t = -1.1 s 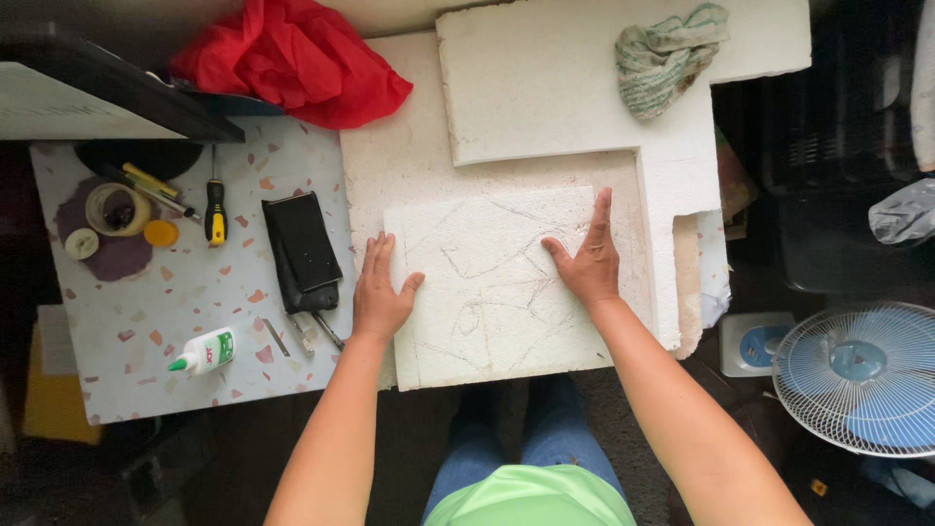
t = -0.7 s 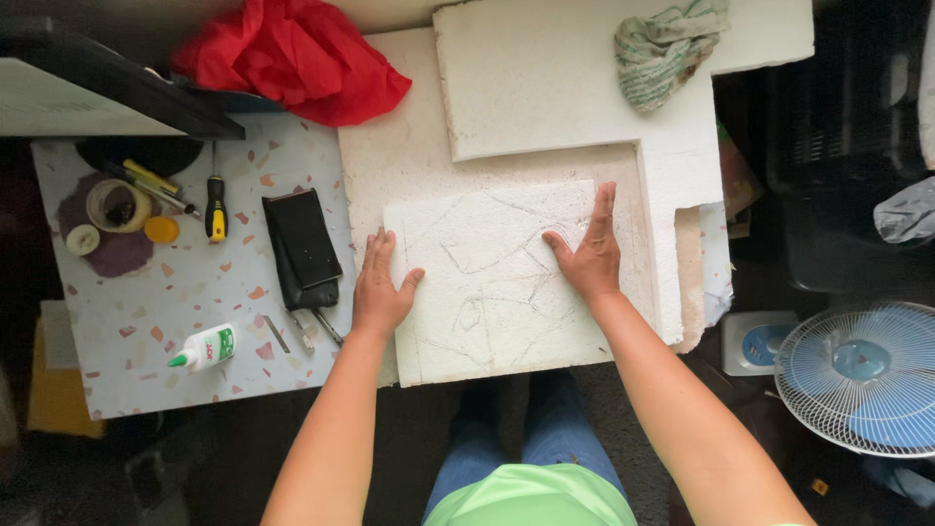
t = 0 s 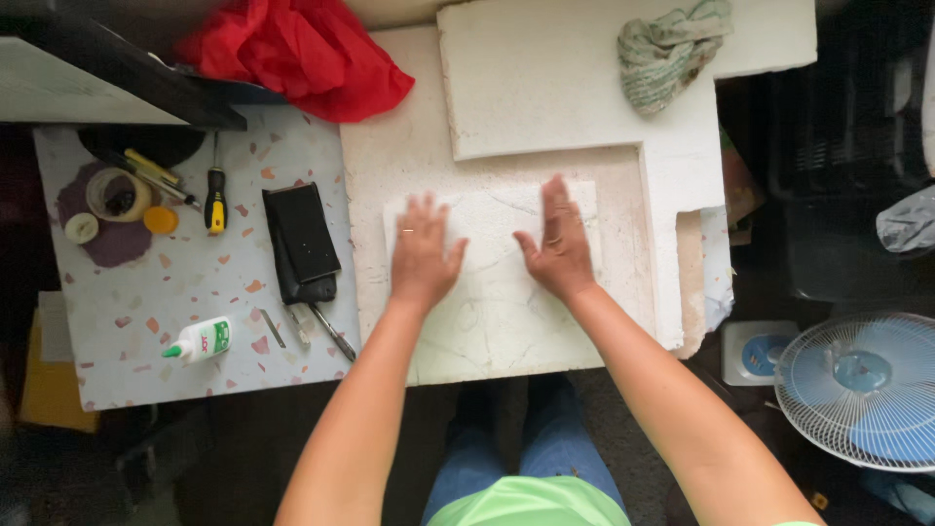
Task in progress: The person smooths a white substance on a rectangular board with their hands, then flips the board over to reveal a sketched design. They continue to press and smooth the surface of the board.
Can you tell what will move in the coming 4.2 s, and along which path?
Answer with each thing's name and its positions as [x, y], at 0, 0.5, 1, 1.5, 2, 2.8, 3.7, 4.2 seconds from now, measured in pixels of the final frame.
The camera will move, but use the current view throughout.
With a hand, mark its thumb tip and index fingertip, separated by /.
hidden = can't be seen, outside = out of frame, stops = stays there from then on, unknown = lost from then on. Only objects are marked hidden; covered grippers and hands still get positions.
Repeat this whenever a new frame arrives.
green and white striped rag: [668, 57] [668, 57] [668, 57] [668, 57] [653, 82] [609, 249] [535, 314] [588, 284]
left hand: [466, 240]/[447, 205] [488, 244]/[466, 204] [490, 260]/[464, 220] [495, 272]/[472, 232] [616, 184]/[599, 160] [615, 168]/[625, 226] [565, 264]/[571, 310] [645, 316]/[631, 317]
right hand: [512, 230]/[543, 181] [490, 240]/[500, 195] [491, 240]/[502, 195] [623, 149]/[638, 116] [669, 98]/[668, 79] [669, 288]/[612, 258] [542, 414]/[545, 425] [686, 343]/[602, 352]

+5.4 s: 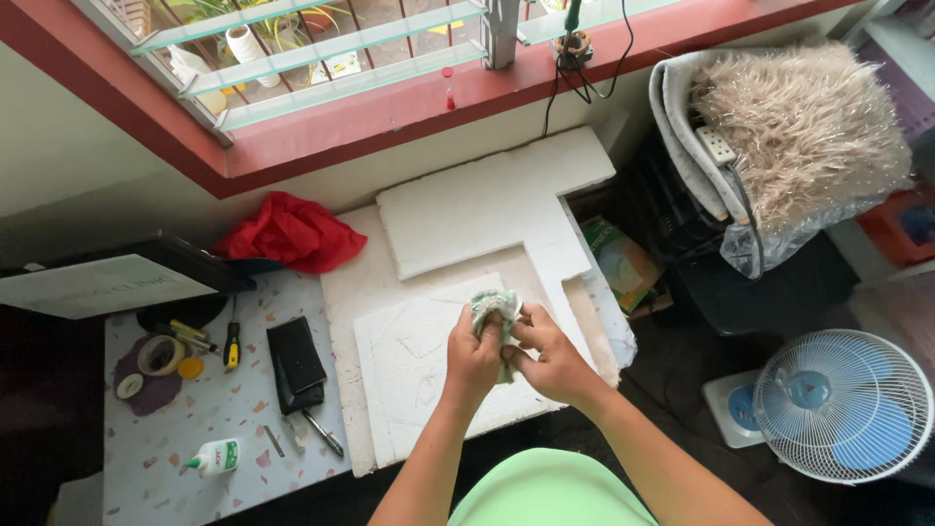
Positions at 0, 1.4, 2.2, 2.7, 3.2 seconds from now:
green and white striped rag: [495, 321] [516, 203] stops
left hand: [489, 312]/[493, 316] [446, 387]/[449, 382] [274, 480]/[279, 483] [276, 453]/[267, 450] [267, 460]/[258, 457]
right hand: [496, 357]/[484, 328] [427, 378]/[449, 374] [327, 454]/[319, 436] [328, 459]/[323, 439] [333, 460]/[331, 444]

